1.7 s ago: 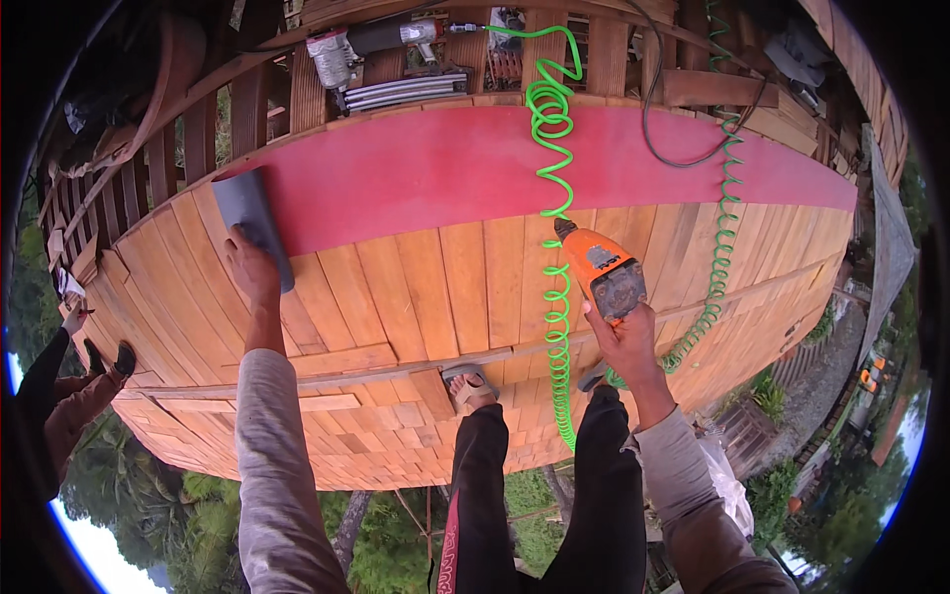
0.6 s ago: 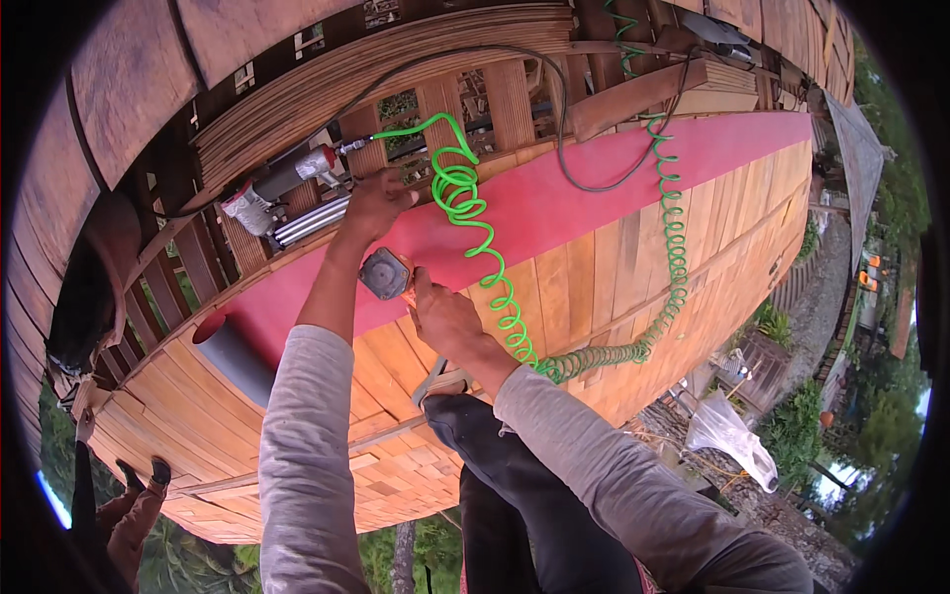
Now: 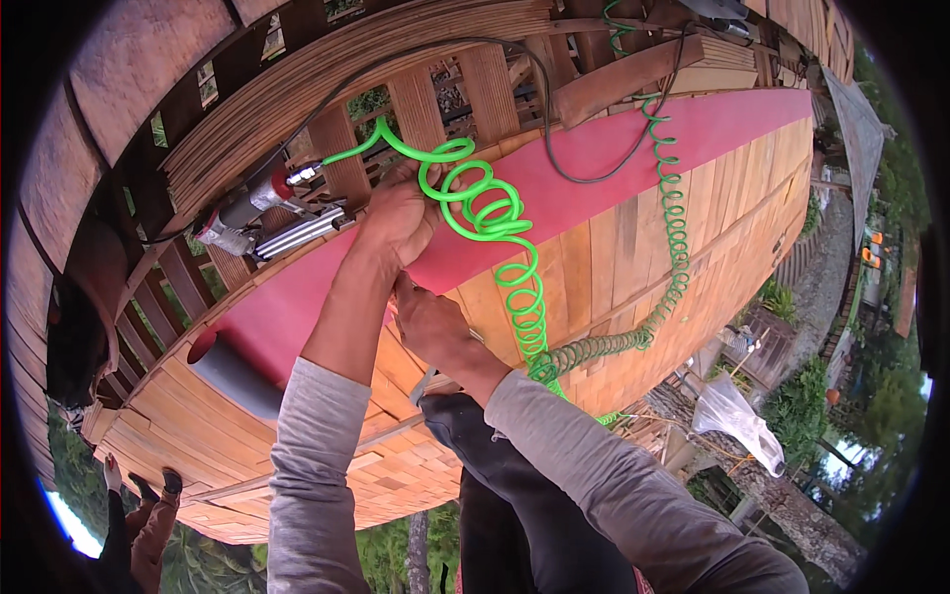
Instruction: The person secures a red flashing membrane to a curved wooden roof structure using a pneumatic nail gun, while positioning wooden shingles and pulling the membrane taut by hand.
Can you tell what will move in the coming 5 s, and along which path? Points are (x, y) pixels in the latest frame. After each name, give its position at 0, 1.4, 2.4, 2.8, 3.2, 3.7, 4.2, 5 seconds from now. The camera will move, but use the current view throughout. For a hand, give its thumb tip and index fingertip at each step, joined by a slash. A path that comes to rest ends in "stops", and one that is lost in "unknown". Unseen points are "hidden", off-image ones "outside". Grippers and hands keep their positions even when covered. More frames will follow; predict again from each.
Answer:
orange pneumatic nail gun: (398, 294) (405, 274) (400, 274) (395, 275) (386, 290) (400, 315) (420, 302) (394, 250)
red flashing membrane strip: (448, 255) (323, 293) (330, 294) (369, 266) (426, 244) (373, 259) (369, 261) (349, 272)
bright green coiled air hose: (505, 238) (472, 265) stops
dark green coiled air hose: (672, 297) (595, 269) (589, 282) (614, 294) (643, 321) (641, 305) (622, 310) (628, 297)
left hand: (433, 163)/(443, 159) (216, 430)/(231, 439) (231, 341)/(201, 363) (227, 333)/(195, 353) (263, 319)/(221, 303) (256, 321)/(235, 314) (239, 297)/(233, 296) (235, 300)/(233, 297)
right hand: (405, 310)/(405, 278) (418, 301)/(415, 272) (411, 307)/(413, 276) (412, 308)/(415, 276) (411, 323)/(415, 286) (405, 343)/(417, 316) (415, 334)/(426, 308) (380, 281)/(394, 253)

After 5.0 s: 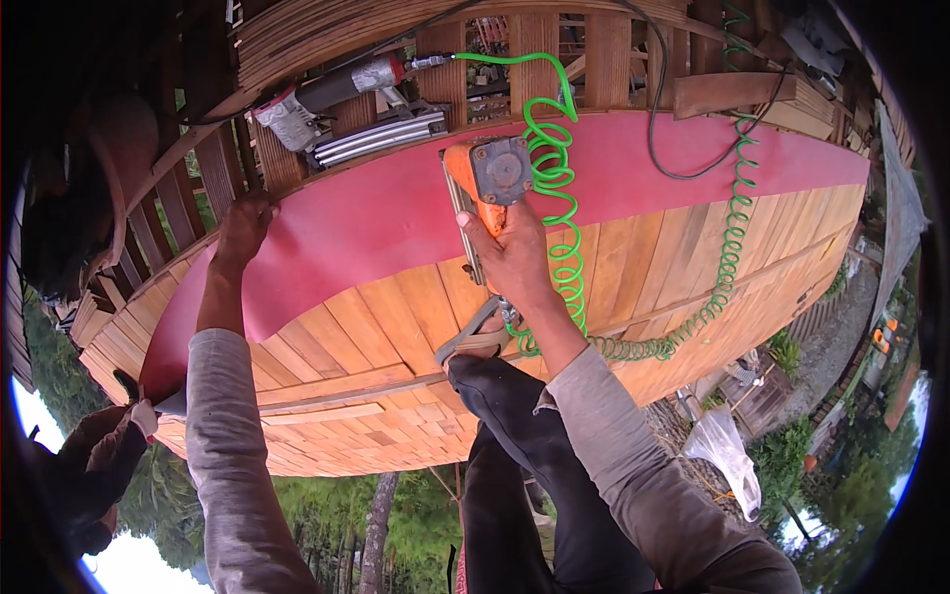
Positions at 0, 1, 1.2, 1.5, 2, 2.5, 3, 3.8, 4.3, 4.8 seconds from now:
orange pneumatic nail gun: (487, 186) (499, 181) (499, 180) (500, 181) (521, 179) (665, 214) (664, 161) (644, 143) (605, 293) (482, 380)
red flashing membrane strip: (408, 205) (403, 210) (400, 214) (398, 216) (421, 212) (479, 195) (455, 200) (430, 191) (353, 282) (353, 282)
dark green coiled air hose: (718, 297) (721, 296) (718, 293) (717, 294) (728, 314) (738, 317) (739, 301) (734, 308) (718, 321) (752, 378)
left hand: (272, 208)/(270, 205) (278, 204)/(272, 204) (276, 206)/(270, 203) (278, 206)/(271, 204) (286, 199)/(280, 197) (272, 206)/(270, 202) (269, 204)/(270, 203) (247, 216)/(237, 198) (385, 446)/(346, 432) (321, 474)/(279, 473)
right hand: (463, 214)/(484, 189) (476, 202)/(494, 188) (474, 199)/(487, 188) (476, 199)/(487, 187) (495, 199)/(508, 189) (647, 223)/(656, 213) (648, 162)/(658, 161) (622, 148)/(633, 143) (587, 313)/(594, 297) (505, 411)/(486, 377)

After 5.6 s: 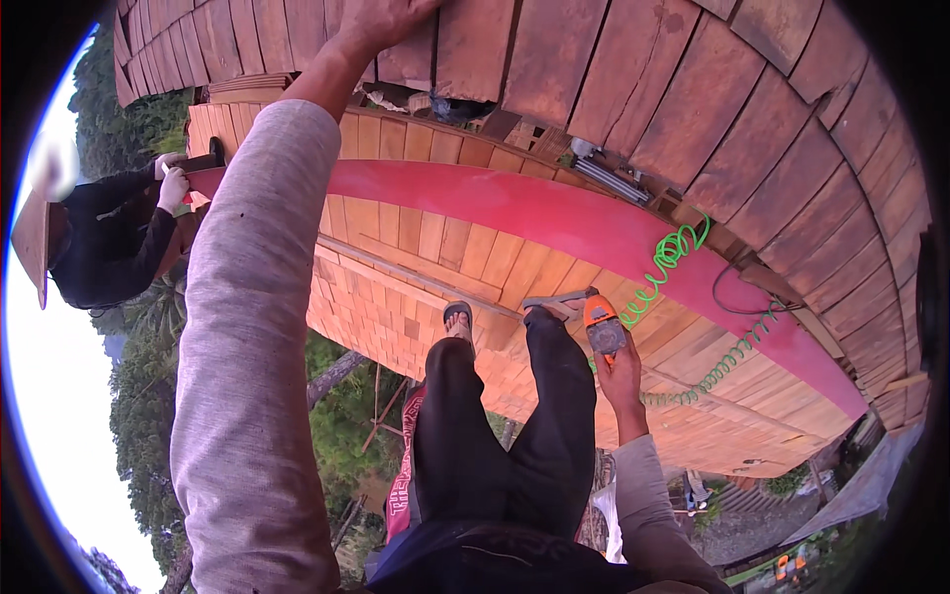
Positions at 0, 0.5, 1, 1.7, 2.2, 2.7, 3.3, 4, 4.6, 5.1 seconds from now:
orange pneumatic nail gun: (603, 327) (529, 298) (388, 254) (385, 326) (388, 309) (416, 252) (468, 174) stops
red flashing membrane strip: (520, 205) (520, 205) (520, 205) (520, 205) (520, 205) (520, 205) (520, 205) (520, 205) (520, 205) (441, 161)
dark green coiled air hose: (720, 371) (671, 374) (596, 406) (561, 436) (555, 419) (575, 394) (596, 366) (588, 346) (564, 325) (536, 304)
left hand: outside outside outside outside (372, 44)/outside (377, 44)/outside (364, 47)/outside (361, 48)/outside (362, 152)/(365, 128) (380, 124)/(381, 112)
right hand: (597, 349)/(608, 320) (519, 321)/(541, 298) (384, 278)/(411, 257) (376, 343)/(406, 336) (377, 325)/(409, 316) (404, 272)/(445, 259) (458, 196)/(488, 174) (453, 182)/(482, 158) stops

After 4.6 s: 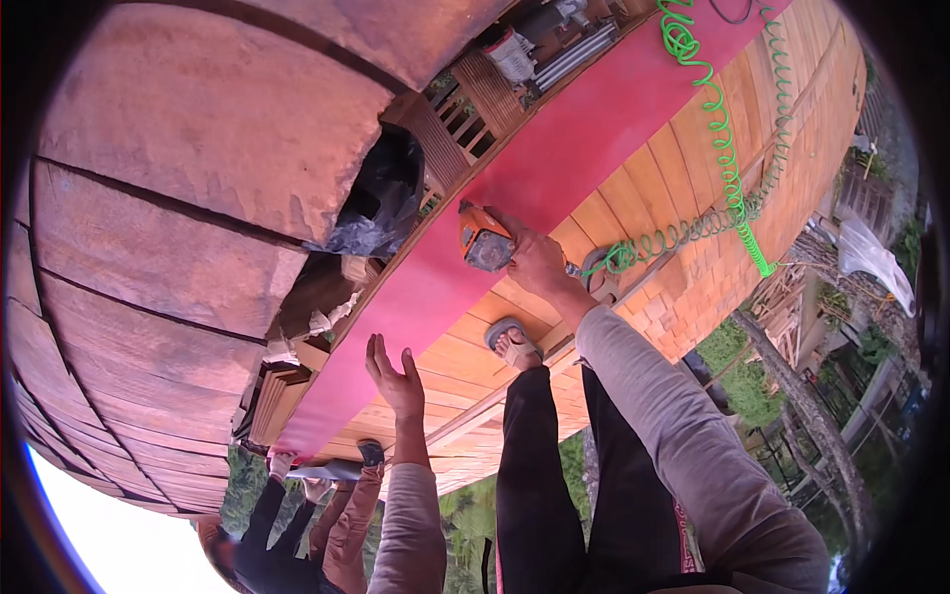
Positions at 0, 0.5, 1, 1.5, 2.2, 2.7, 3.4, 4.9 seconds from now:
orange pneumatic nail gun: (487, 241) (492, 239) (497, 234) (505, 222) (475, 294) (419, 319) (451, 281) (396, 359)
red flashing membrane strip: (453, 252) (458, 256) (466, 254) (472, 247) (442, 285) stops
dark green coiled air hose: (742, 212) (712, 234) (721, 236) (720, 226) (732, 231) (663, 291) (669, 302) (552, 370)
left hand: (407, 346)/(379, 330) (384, 304)/(371, 296) (376, 296)/(370, 300) (373, 300)/(367, 298) (415, 367)/(384, 350) (504, 499)/(478, 484) (506, 498)/(484, 481) (497, 502)/(478, 486)
right hand: (508, 256)/(493, 205) (506, 261)/(497, 207) (507, 258)/(500, 204) (521, 250)/(517, 197) (503, 309)/(474, 262) (448, 334)/(417, 294) (457, 307)/(454, 294) (420, 367)/(388, 342)

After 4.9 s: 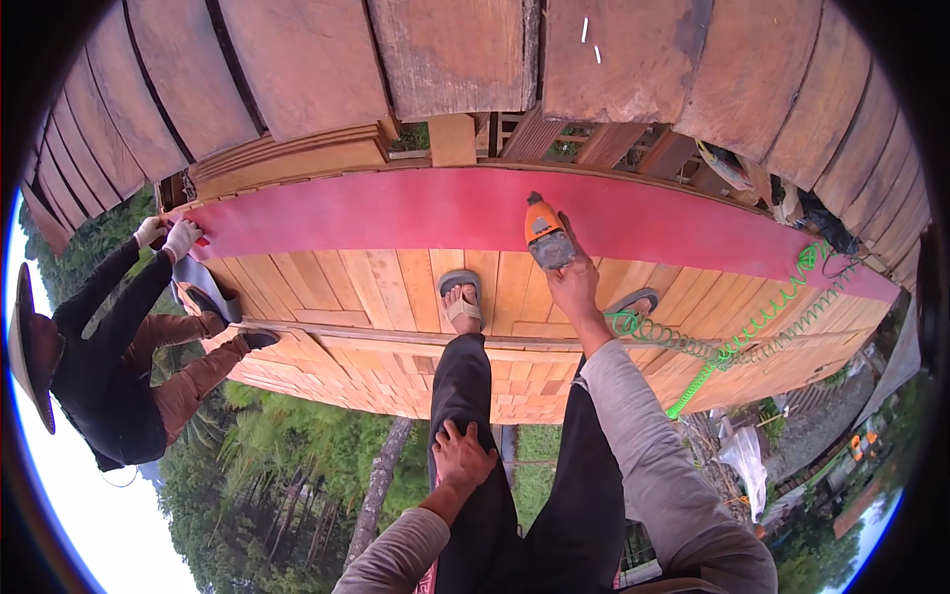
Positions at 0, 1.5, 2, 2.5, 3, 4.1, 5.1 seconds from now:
orange pneumatic nail gun: (546, 235) (416, 216) (379, 210) (372, 213) (297, 222) (273, 227) (485, 330)
dark green coiled air hose: (742, 353) (698, 374) (688, 378) (686, 373) (679, 389) (651, 384) (792, 440)
left hand: (494, 450)/(473, 421) (490, 443)/(473, 416) (488, 440)/(471, 415) (489, 437)/(473, 415) (488, 435)/(473, 416) (484, 435)/(469, 415) (450, 377)/(437, 354)
right hand: (557, 262)/(567, 216) (444, 232)/(427, 181) (401, 226)/(379, 179) (398, 223)/(373, 179) (314, 224)/(290, 196) (288, 220)/(269, 197) (517, 360)/(510, 303)

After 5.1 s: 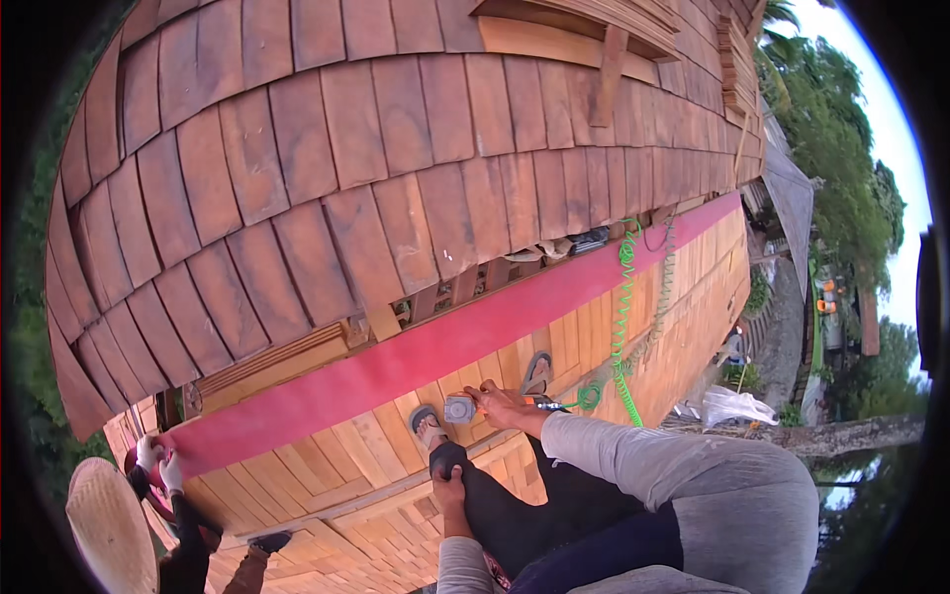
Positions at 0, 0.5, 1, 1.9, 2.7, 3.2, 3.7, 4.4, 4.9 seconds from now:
orange pneumatic nail gun: (468, 407) (647, 424) (643, 466) (727, 430) (831, 412) (815, 418) (821, 410) (846, 351) (826, 316)
dark green coiled air hose: (653, 334) (709, 368) (699, 360) (726, 332) (764, 326) (770, 302) (776, 302) (804, 293) (793, 263)
left hand: (462, 467)/(445, 464) (412, 321)/(405, 304) (522, 211)/(489, 155) (560, 157)/(530, 154) (705, 118)/(692, 109) (663, 154)/(641, 135) (656, 161)/(635, 150) (717, 147)/(702, 139) (727, 201)/(716, 195)
right hand: (492, 412)/(472, 386) (647, 449)/(654, 427) (639, 483)/(641, 477) (729, 423)/(728, 427) (834, 416)/(834, 409) (822, 416)/(820, 413) (826, 409)/(824, 407) (850, 361)/(851, 356) (832, 323)/(831, 320)

